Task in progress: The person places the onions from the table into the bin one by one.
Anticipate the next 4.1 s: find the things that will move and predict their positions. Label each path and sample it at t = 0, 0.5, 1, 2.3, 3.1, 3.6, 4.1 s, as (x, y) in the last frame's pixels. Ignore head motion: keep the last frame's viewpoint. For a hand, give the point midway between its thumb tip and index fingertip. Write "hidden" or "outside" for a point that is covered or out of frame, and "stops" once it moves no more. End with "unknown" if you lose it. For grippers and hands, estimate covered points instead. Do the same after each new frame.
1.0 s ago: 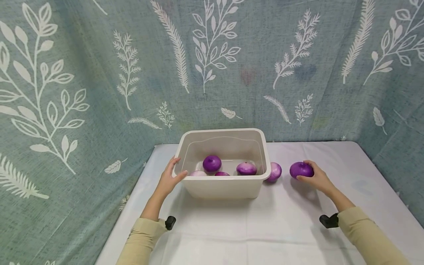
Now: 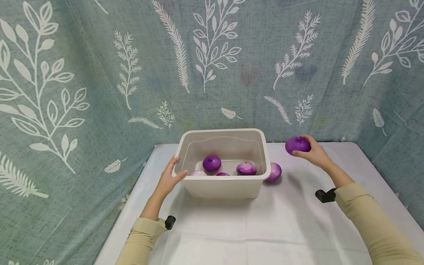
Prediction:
dark purple onion: (297, 146) (289, 132) (271, 124) (226, 165) stops
right hand: (288, 143) (279, 129) (261, 122) (243, 123) (271, 149) (266, 165) (262, 168)

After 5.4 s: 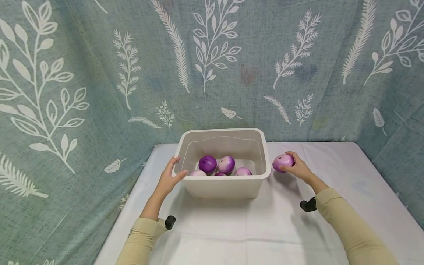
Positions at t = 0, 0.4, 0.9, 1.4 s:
light purple onion: (283, 163) (286, 149) (281, 132) (258, 128)
right hand: (275, 159) (279, 145) (273, 128) (249, 126)

